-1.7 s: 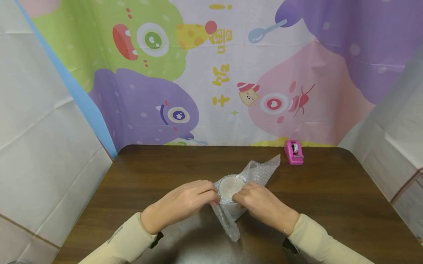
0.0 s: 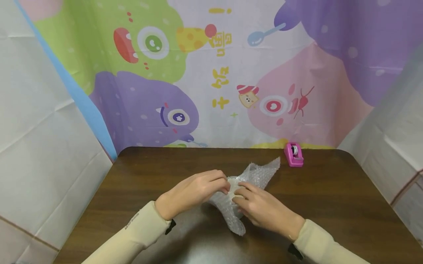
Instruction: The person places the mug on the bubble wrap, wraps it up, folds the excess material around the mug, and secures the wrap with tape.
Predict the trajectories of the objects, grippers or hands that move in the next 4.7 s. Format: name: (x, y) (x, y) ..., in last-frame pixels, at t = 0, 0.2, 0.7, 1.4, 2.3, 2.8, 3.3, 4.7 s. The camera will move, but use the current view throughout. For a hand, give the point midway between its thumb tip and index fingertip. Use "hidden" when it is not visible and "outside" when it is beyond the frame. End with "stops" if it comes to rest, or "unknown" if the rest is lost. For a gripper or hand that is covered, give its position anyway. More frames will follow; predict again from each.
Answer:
left hand: (224, 187) (224, 186) (229, 183) (235, 180) (241, 176) stops
right hand: (234, 199) (236, 196) (239, 197) (243, 198) (246, 200) (247, 200) (246, 194) (234, 205)

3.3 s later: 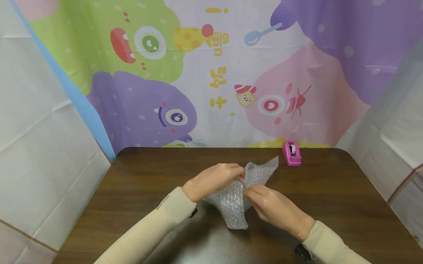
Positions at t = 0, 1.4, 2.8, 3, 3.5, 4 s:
left hand: (240, 178) (239, 177) (222, 202) stops
right hand: (244, 193) (232, 204) (234, 203) stops

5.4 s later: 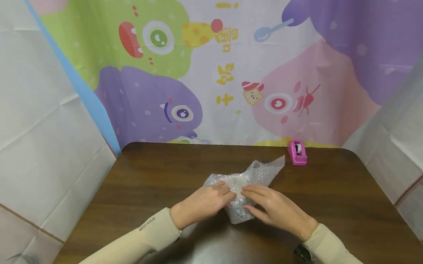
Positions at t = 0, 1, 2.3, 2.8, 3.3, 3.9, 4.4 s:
right hand: (239, 197) (249, 187) (262, 162) (266, 154) (267, 149) (271, 160) (271, 161)

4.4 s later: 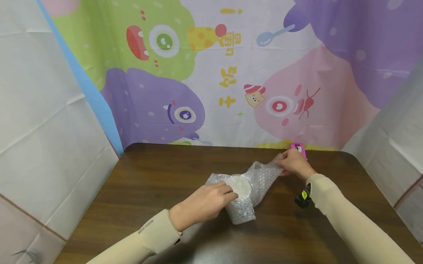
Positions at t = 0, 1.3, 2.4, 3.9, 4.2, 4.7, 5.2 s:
right hand: (272, 163) (271, 158) (263, 157) (254, 163) (250, 165) (243, 172) (238, 179)

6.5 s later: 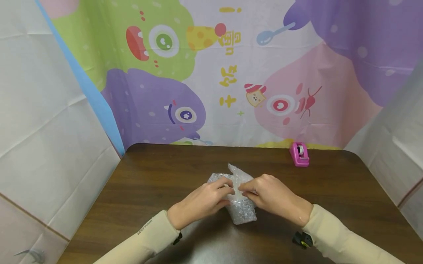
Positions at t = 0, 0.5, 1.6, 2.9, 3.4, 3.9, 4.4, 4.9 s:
left hand: (230, 195) (231, 194) (230, 193) (233, 191) (230, 192) (230, 191) (238, 196) (238, 198)
right hand: (237, 188) (235, 188) (241, 174) (242, 180) stops

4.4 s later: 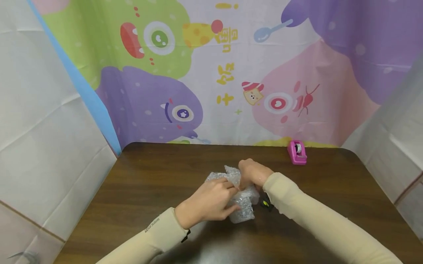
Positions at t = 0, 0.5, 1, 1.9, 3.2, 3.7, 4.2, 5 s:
left hand: (236, 196) (235, 197) (232, 199) (228, 199) stops
right hand: (240, 181) (240, 182) (239, 183) (238, 181) (267, 162) (280, 157) (291, 146) (297, 150)

